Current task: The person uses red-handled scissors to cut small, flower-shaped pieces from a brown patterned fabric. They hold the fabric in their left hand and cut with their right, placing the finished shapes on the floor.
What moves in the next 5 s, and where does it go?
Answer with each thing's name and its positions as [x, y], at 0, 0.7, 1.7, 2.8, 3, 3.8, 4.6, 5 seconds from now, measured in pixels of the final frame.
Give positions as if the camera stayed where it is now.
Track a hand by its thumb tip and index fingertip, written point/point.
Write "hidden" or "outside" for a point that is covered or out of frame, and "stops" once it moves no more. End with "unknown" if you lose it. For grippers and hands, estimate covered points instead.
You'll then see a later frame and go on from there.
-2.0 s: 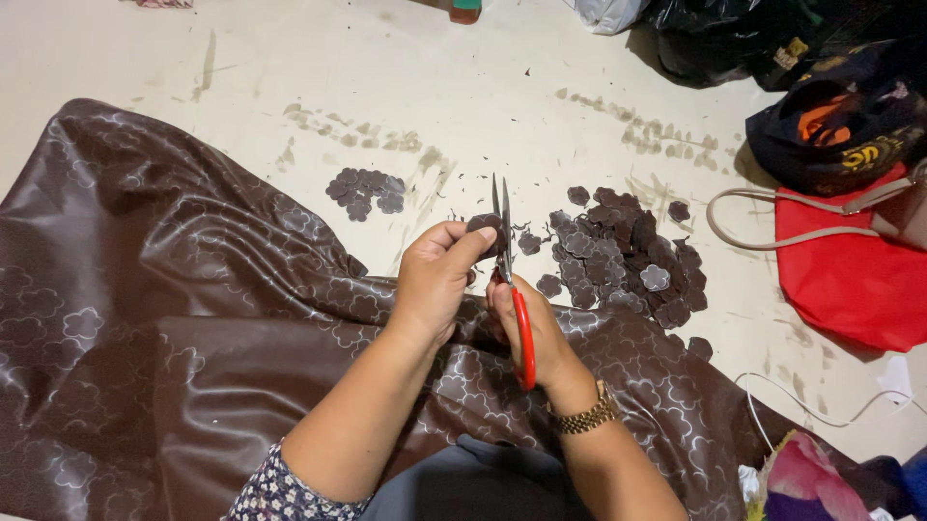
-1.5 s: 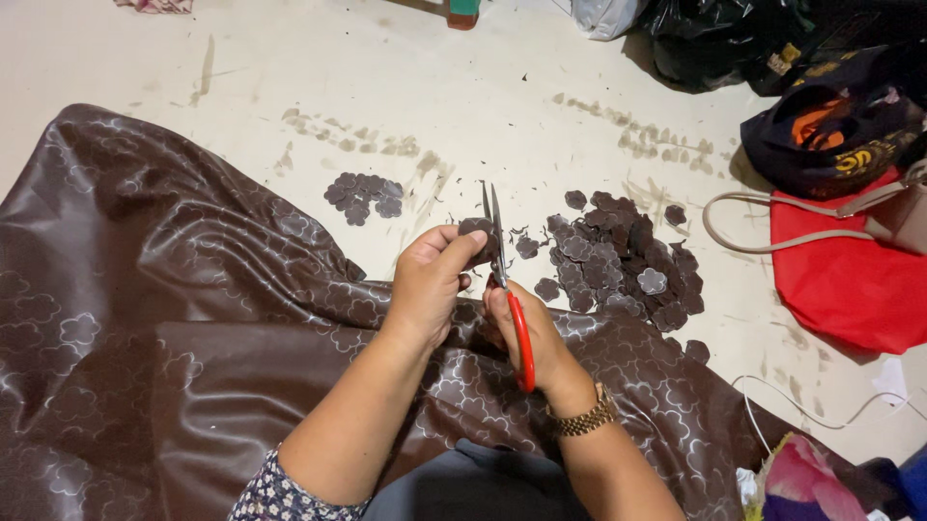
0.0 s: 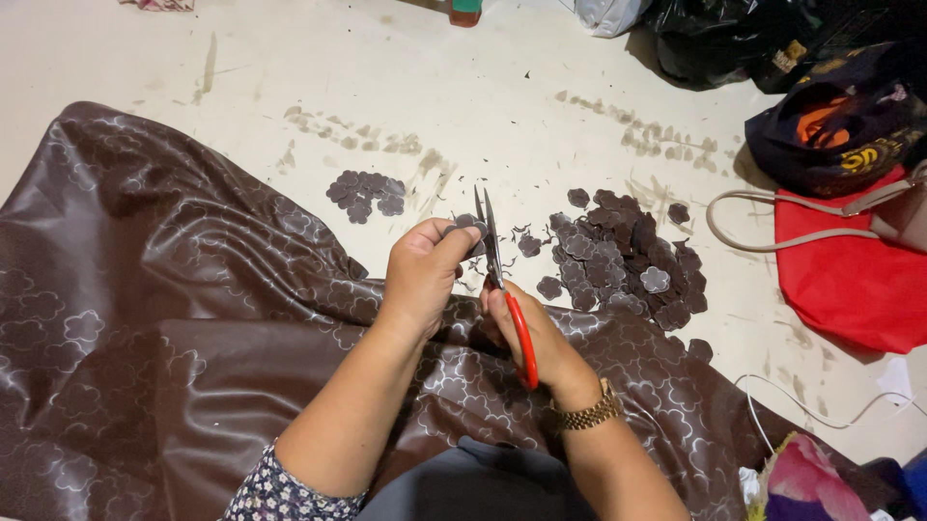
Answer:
left hand: [472, 231]/[471, 236] [458, 229]/[458, 230] [467, 236]/[467, 233] [468, 238]/[469, 232] [466, 238]/[467, 232] [458, 238]/[445, 212] [461, 243]/[437, 216] [462, 243]/[440, 217]
right hand: [494, 290]/[487, 314] [496, 288]/[492, 317] [487, 301]/[480, 319] [487, 304]/[484, 322] [490, 300]/[486, 322] [490, 300]/[487, 324] [487, 304]/[484, 322] [479, 309]/[481, 322]

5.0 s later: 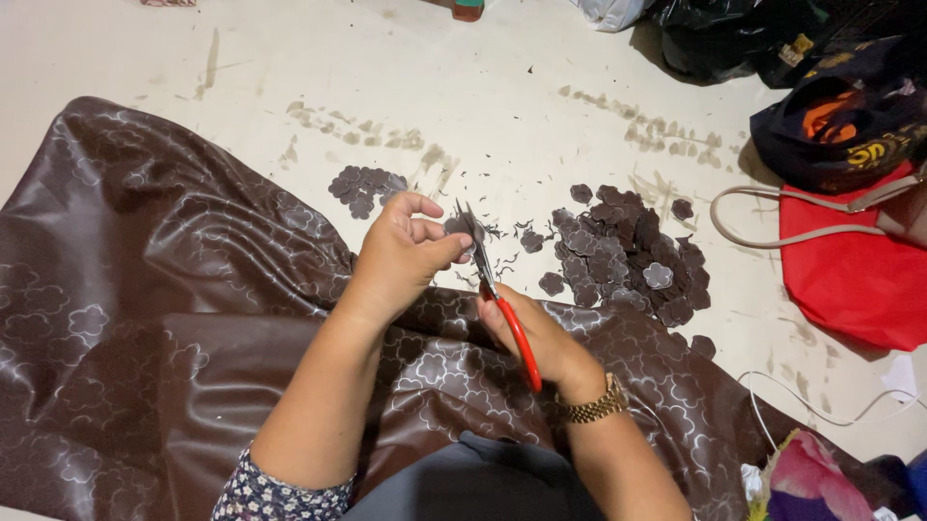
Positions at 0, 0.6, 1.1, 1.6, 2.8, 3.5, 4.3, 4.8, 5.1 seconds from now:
red-handled scissors: [494, 294] [498, 294] [498, 294] [503, 295] [503, 291] [512, 287] stops
brown flower-shaped fabric piece: [462, 230] [470, 235] [472, 237] [478, 243] [473, 235] [488, 234] [492, 237] [485, 237] [484, 237]
left hand: [464, 238]/[442, 212] [475, 242]/[466, 239] [477, 244]/[472, 238] [481, 250]/[480, 252] [478, 237]/[479, 240] [490, 235]/[490, 243] [494, 237]/[493, 244] [484, 235]/[484, 246] [485, 233]/[488, 237]
right hand: [481, 304]/[483, 318] [486, 305]/[482, 317] [486, 305]/[480, 316] [492, 305]/[481, 314] [496, 295]/[488, 316] [503, 290]/[487, 306] [504, 280]/[493, 301] [496, 292]/[479, 305] [499, 284]/[485, 307]

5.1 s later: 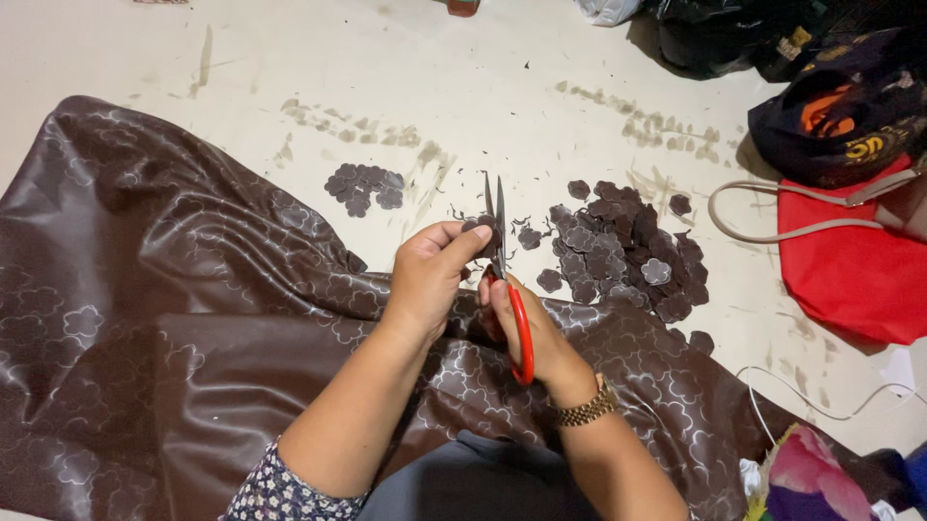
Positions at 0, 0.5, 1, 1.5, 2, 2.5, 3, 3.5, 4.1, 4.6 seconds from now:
red-handled scissors: [505, 282] [502, 281] [499, 283] [500, 281] [551, 263] [613, 268] [653, 274] [647, 279] [624, 270] [613, 271]
brown flower-shaped fabric piece: [481, 234] [474, 235] [468, 236] [459, 234] [467, 232] [420, 261] hidden hidden hidden hidden
brown flower-shaped fabric piece: [549, 279] [549, 279] [549, 279] [549, 279] [549, 279] [549, 279] [549, 279] [555, 270] [558, 281] [535, 235]
left hand: [481, 230]/[484, 235] [472, 229]/[475, 233] [468, 230]/[471, 239] [463, 227]/[464, 234] [470, 241]/[474, 228] [424, 254]/[429, 249] [437, 246]/[397, 215] [558, 283]/[554, 263] [546, 290]/[543, 275] [541, 249]/[543, 229]
right hand: [496, 282]/[482, 305] [497, 282]/[489, 310] [494, 286]/[487, 311] [491, 285]/[493, 316] [539, 268]/[533, 297] [618, 261]/[593, 294] [685, 264]/[631, 281] [680, 268]/[627, 283] [649, 257]/[601, 276] [629, 248]/[595, 275]

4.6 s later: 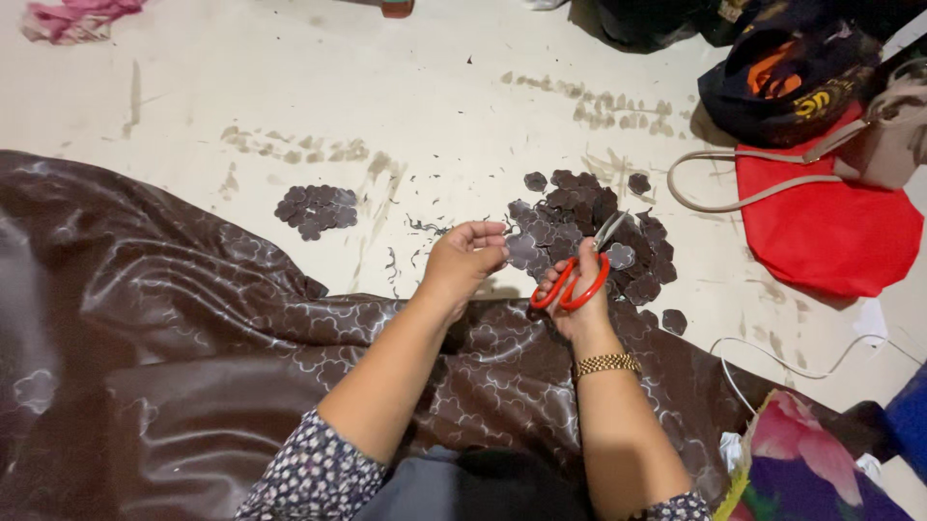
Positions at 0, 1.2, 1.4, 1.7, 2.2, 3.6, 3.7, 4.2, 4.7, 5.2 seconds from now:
red-handled scissors: [582, 260] [560, 222] [579, 236] [604, 226] [590, 231] [479, 294] [480, 293] stops
brown flower-shaped fabric piece: [485, 243] [450, 274] [438, 272] [453, 269] [468, 278] [404, 236] [404, 239] [413, 236] [402, 233] [394, 232]
left hand: [505, 250]/[505, 229] [482, 267]/[476, 192] [467, 244]/[468, 188] [458, 255]/[472, 199] [464, 259]/[464, 240] [435, 227]/[434, 225] [438, 225]/[437, 223] [444, 225]/[440, 226] [434, 223]/[431, 221] [428, 219]/[420, 225]
right hand: [595, 236]/[565, 267] [490, 237]/[521, 237] [509, 241]/[533, 247] [524, 248]/[552, 249] [526, 238]/[532, 266] [439, 323]/[451, 313] [444, 314]/[453, 314] [445, 310]/[457, 311] [442, 319]/[461, 304] [483, 302]/[451, 299]

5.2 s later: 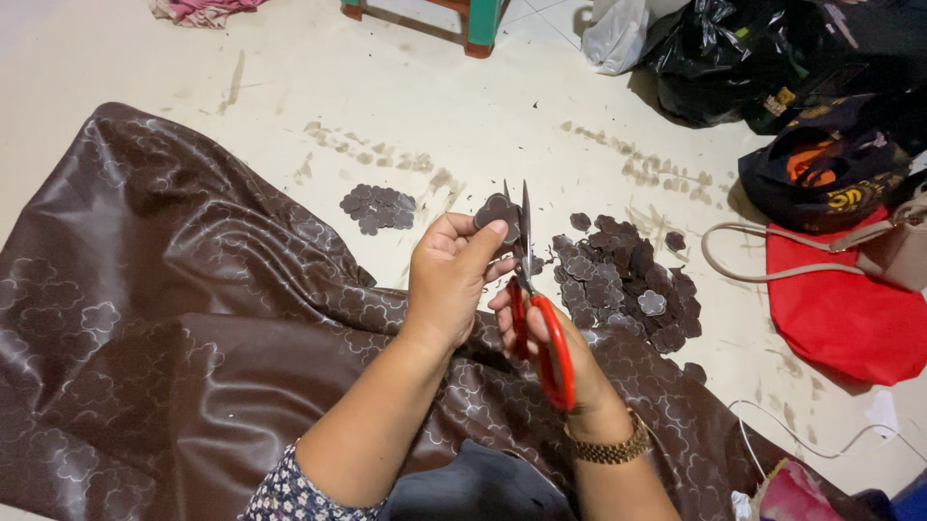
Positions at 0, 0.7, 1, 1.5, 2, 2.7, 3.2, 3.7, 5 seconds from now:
brown flower-shaped fabric piece: [498, 220] [503, 224] [504, 225] [500, 227] [497, 230] [491, 233] [495, 234] [493, 233] [496, 241]
left hand: [497, 225]/[487, 230] [505, 231]/[494, 236] [505, 233]/[494, 238] [504, 233]/[492, 233] [503, 238]/[490, 240] [492, 240]/[476, 223] [496, 246]/[481, 220] stops
right hand: [533, 310]/[498, 304] [525, 309]/[500, 323] [524, 308]/[502, 325] [519, 310]/[497, 321] [522, 312]/[499, 326] [512, 315]/[502, 336] [510, 320]/[496, 329] [512, 313]/[498, 332] [516, 326]/[494, 331]

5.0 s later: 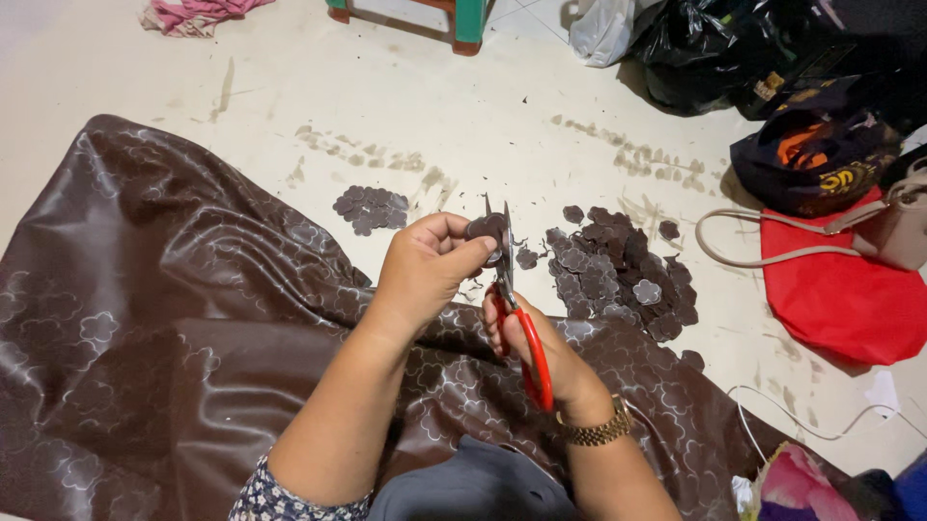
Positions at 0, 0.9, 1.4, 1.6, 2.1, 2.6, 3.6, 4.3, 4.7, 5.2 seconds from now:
left hand: [489, 242]/[486, 241] [497, 243]/[499, 239] [501, 248]/[500, 251] [502, 250]/[504, 257] [493, 256]/[499, 261] [496, 251]/[496, 241] [486, 252]/[469, 229] [484, 253]/[463, 231] [488, 249]/[480, 236] [499, 256]/[501, 263]

